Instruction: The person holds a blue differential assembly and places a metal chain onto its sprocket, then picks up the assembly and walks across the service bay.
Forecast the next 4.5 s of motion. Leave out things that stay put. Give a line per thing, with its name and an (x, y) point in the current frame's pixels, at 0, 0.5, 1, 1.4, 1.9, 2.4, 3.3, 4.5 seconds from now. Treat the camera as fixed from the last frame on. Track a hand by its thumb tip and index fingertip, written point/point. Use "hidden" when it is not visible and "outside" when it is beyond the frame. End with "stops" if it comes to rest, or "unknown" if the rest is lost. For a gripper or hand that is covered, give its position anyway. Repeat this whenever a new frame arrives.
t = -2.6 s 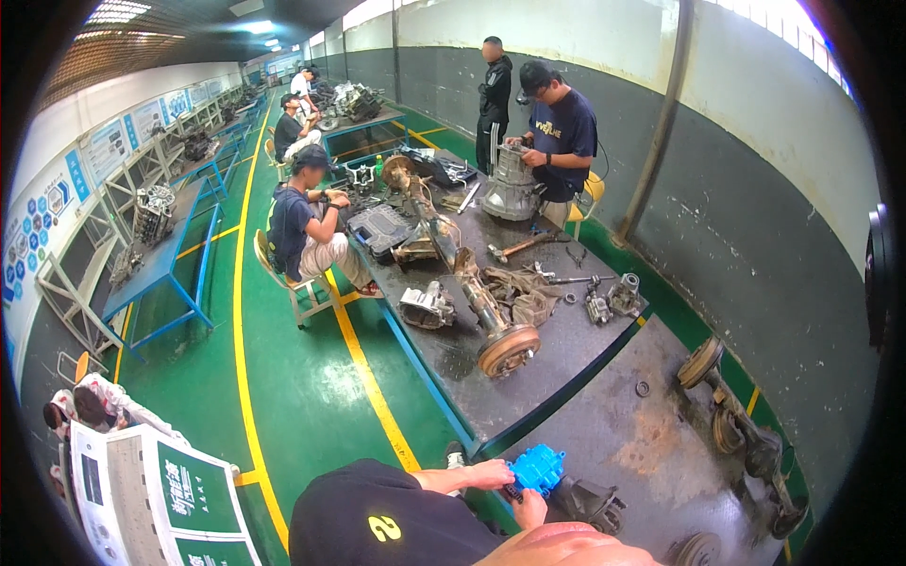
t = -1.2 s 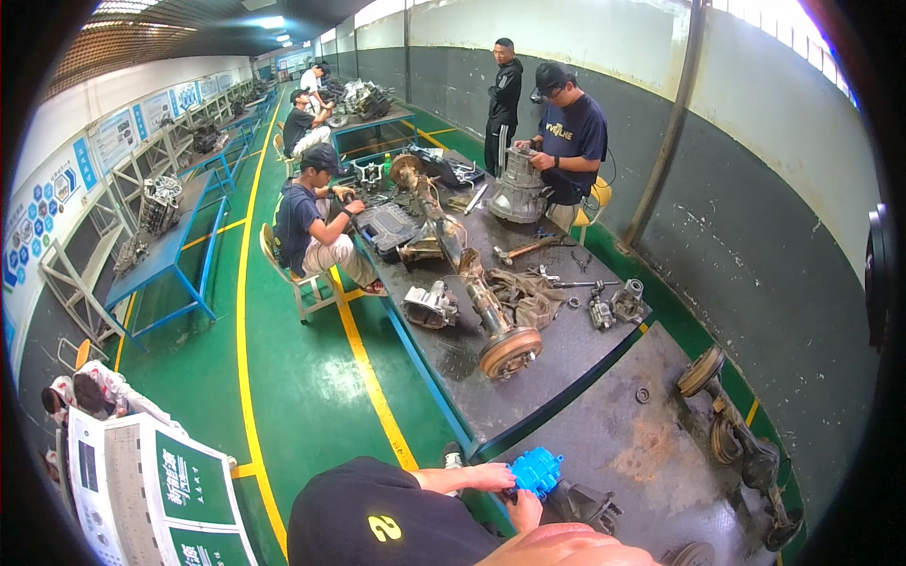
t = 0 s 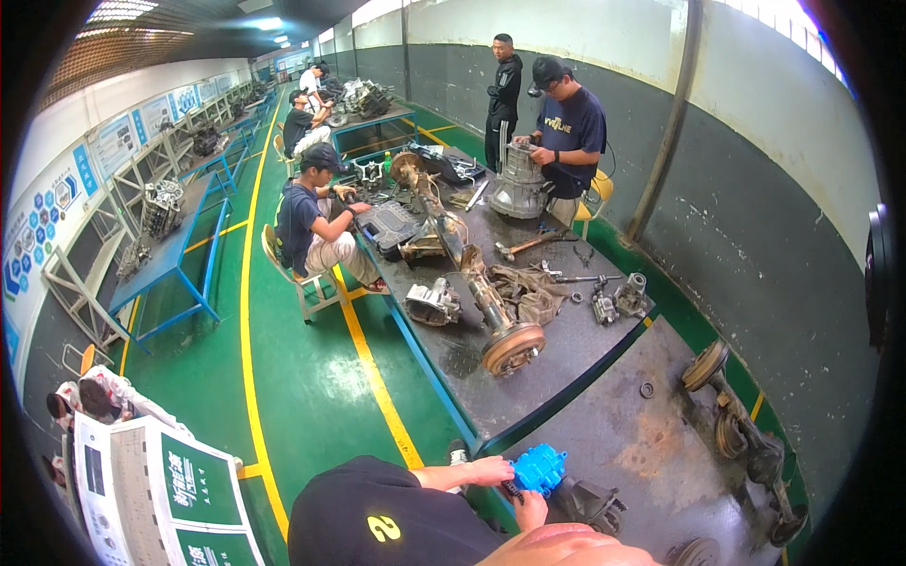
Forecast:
left hand: (500, 482)/(507, 479) (493, 477)/(499, 474) (492, 475)/(496, 469) (503, 473)/(487, 458) (512, 481)/(497, 471) (504, 486)/(499, 479) (485, 468)/(485, 472) (487, 470)/(485, 469)
right hand: (515, 500)/(521, 495) (520, 504)/(526, 502) (522, 505)/(527, 503) (526, 500)/(531, 508) (514, 493)/(515, 498) (510, 491)/(522, 504) (503, 498)/(516, 511) (502, 501)/(515, 515)

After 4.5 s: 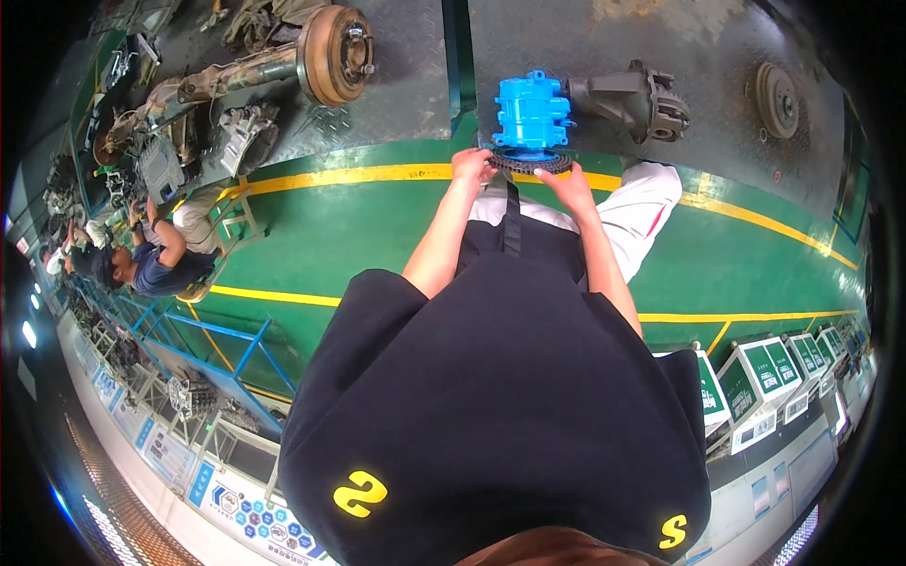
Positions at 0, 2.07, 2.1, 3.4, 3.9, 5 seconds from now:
dark metal roller chain: (529, 166) (507, 167) (507, 167) (529, 164) stops
left hand: (489, 152)/(486, 149) (489, 151)/(491, 160) (488, 150)/(490, 160) (516, 172)/(499, 161) stops
right hand: (538, 173)/(564, 161) (523, 180)/(524, 167) (523, 182)/(523, 166) (539, 173)/(564, 159) stops

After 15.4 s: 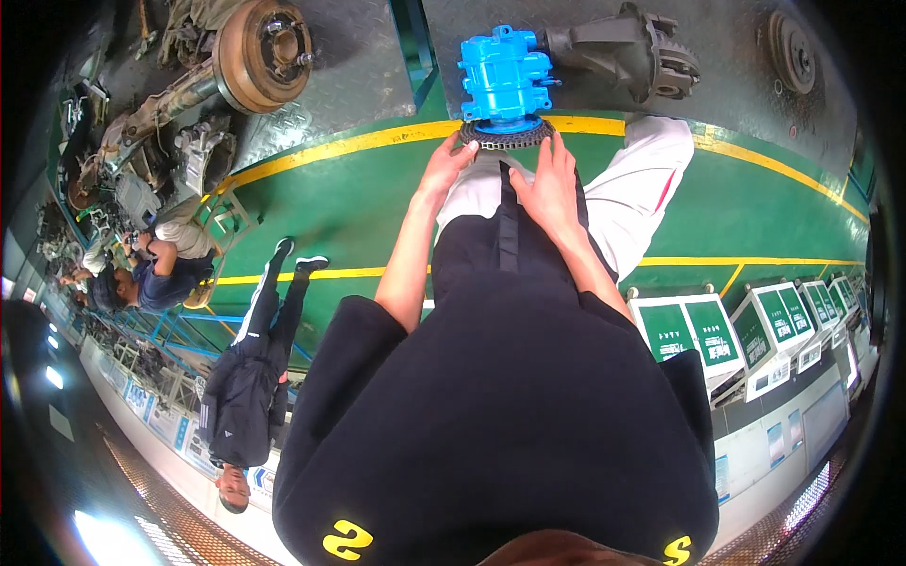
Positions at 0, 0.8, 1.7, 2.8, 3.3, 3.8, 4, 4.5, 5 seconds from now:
left hand: (478, 142)/(462, 133) (494, 141)/(471, 127) (474, 133)/(477, 138) (481, 142)/(485, 145) stops
right hand: (516, 173)/(551, 139) (537, 133)/(533, 142) (562, 130)/(561, 129) (558, 126)/(556, 126) (557, 128)/(552, 134) (551, 130)/(555, 139) (554, 130)/(557, 140) (550, 129)/(556, 141) (545, 125)/(549, 141)

